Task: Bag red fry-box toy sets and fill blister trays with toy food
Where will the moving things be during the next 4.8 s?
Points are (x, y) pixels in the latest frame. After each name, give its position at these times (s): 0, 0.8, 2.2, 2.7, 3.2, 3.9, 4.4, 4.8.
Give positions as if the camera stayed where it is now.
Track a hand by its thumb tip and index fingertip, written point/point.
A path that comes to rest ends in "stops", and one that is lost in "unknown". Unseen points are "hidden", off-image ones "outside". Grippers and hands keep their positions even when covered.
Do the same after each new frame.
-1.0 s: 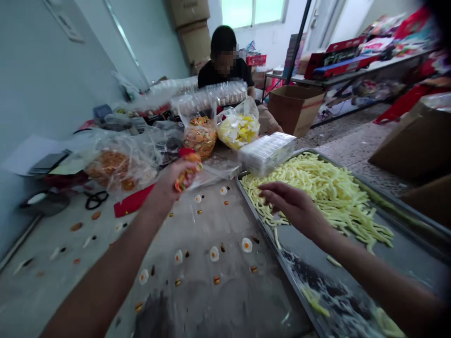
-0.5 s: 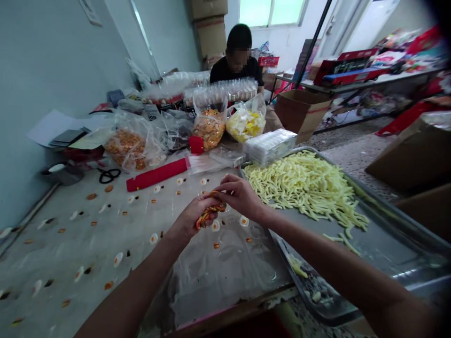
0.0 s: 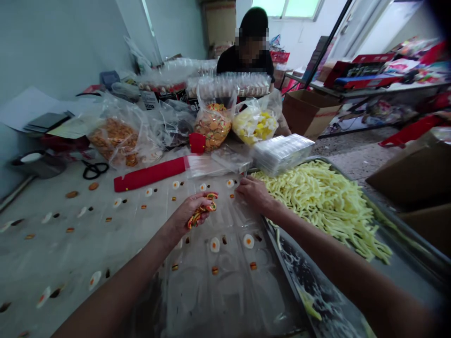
handful of toy pizzas: (201, 212) (177, 220) (113, 237) (101, 233) (54, 253) (23, 267) (15, 276) outside
toy pizza: hidden (211, 195) (238, 195) (238, 195) (238, 195) (238, 195) (238, 195) hidden
toy pizza: hidden hidden (178, 195) (189, 198) (200, 201) (200, 201) (200, 201) hidden
toy pizza: hidden hidden hidden (148, 200) (174, 198) stops
toy pizza: hidden hidden hidden hidden (88, 219) (100, 217) (109, 215) (109, 215)
toy pizza: hidden hidden hidden hidden hidden hidden (36, 250) (52, 229)
left hand: (211, 204)/(216, 195) (188, 213)/(196, 205) (123, 226)/(124, 221) (109, 225)/(114, 217) (68, 237)/(66, 237) (37, 245)/(34, 248) (12, 250)/(19, 255) outside
right hand: (239, 192)/(239, 195) (209, 191)/(212, 191) (186, 210)/(187, 213) (151, 204)/(148, 208) (117, 214)/(116, 216) (83, 225)/(81, 229) (17, 250)/(38, 241) (46, 233)/(51, 225)

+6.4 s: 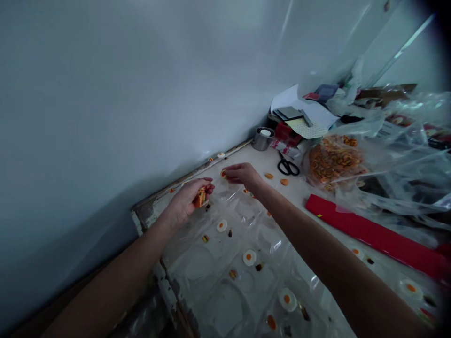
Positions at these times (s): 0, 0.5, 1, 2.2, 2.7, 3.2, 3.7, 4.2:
handful of toy pizzas: (202, 195) (177, 202) (138, 216) (165, 224) (195, 230) (187, 225) (203, 242) (213, 258)
toy pizza: (224, 174) (230, 175) (236, 177) stops
toy pizza: hidden hidden (184, 186) (179, 196) stops
toy pizza: hidden hidden hidden hidden hidden (219, 232) (218, 245) (218, 245)
toy pizza: hidden hidden hidden hidden hidden hidden (215, 245) (242, 259)
left hand: (210, 184)/(211, 180) (187, 190)/(185, 185) (145, 194)/(144, 198) (165, 206)/(163, 208) (196, 212)/(193, 216) (185, 210)/(182, 212) (200, 232)/(204, 220) (209, 245)/(215, 237)
right hand: (222, 173)/(221, 171) (203, 166)/(208, 170) (181, 186)/(183, 186) (176, 218)/(184, 217) (185, 245)/(192, 240) (220, 239)/(217, 238) (220, 247)/(216, 238) (243, 261)/(248, 256)

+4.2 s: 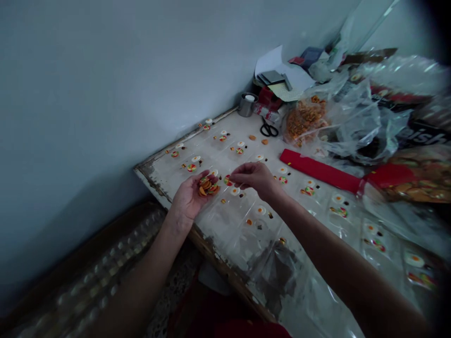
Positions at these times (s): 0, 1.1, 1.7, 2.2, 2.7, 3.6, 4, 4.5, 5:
handful of toy pizzas: (208, 186) (225, 192) (251, 200) (305, 245) (271, 236) (334, 277) (352, 279) (374, 291) outside
toy pizza: (228, 180) (234, 202) stops
toy pizza: hidden (242, 191) (262, 222) stops
toy pizza: hidden hidden hidden (311, 244) (312, 261) hidden hidden (306, 249) (306, 249)
toy pizza: hidden hidden hidden hidden hidden (368, 284) (358, 285) hidden hidden
left hand: (205, 178)/(208, 172) (229, 198)/(230, 181) (265, 208)/(256, 193) (326, 267)/(309, 238) (281, 236)/(273, 223) (346, 270)/(347, 259) (362, 294)/(365, 270) (382, 289)/(393, 283) outside
right hand: (229, 180)/(232, 180) (248, 193)/(248, 195) (278, 225)/(270, 220) (318, 242)/(316, 243) (319, 271)/(312, 270) (370, 283)/(372, 284) (364, 278)/(357, 281) outside outside

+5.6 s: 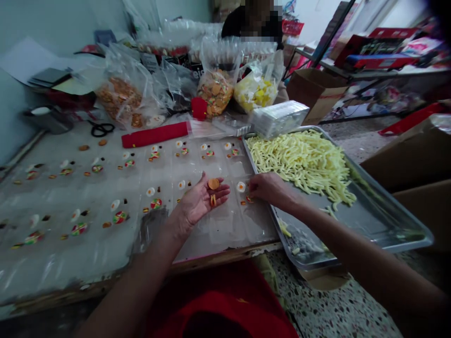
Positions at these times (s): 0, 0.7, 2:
handful of toy pizzas: (214, 189) (203, 185) hidden
left hand: (209, 174)/(223, 181) (215, 184)/(214, 178) (80, 149)/(76, 147)
right hand: (252, 193)/(251, 193) (220, 182)/(219, 181) (104, 149)/(102, 150)

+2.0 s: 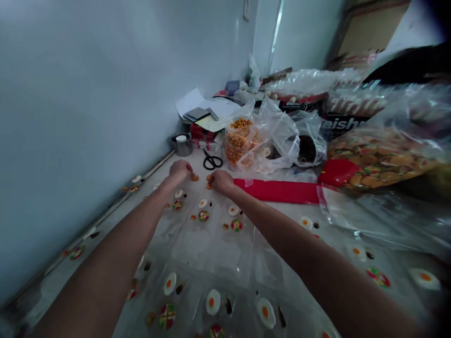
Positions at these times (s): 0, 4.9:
left hand: (195, 178)/(193, 176) outside

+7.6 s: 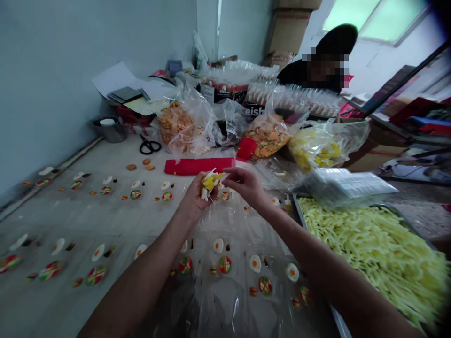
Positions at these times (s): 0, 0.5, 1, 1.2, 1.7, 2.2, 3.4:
handful of yellow toy lollipops: (210, 183) (171, 186) (170, 191) (170, 192) (141, 191) (134, 198) (88, 211)
yellow toy lollipop: (250, 188) (259, 197) stops
left hand: (209, 173)/(211, 174) (175, 175)/(179, 177) (173, 178)/(180, 181) (173, 177)/(179, 181) (142, 179)/(148, 182) (137, 183)/(143, 185) (78, 200)/(85, 195)
right hand: (223, 181)/(222, 174) (208, 179)/(212, 179) (198, 182)/(202, 175) (161, 178)/(161, 178) (172, 193)/(176, 196) (142, 172)/(149, 176) (87, 215)/(85, 215)

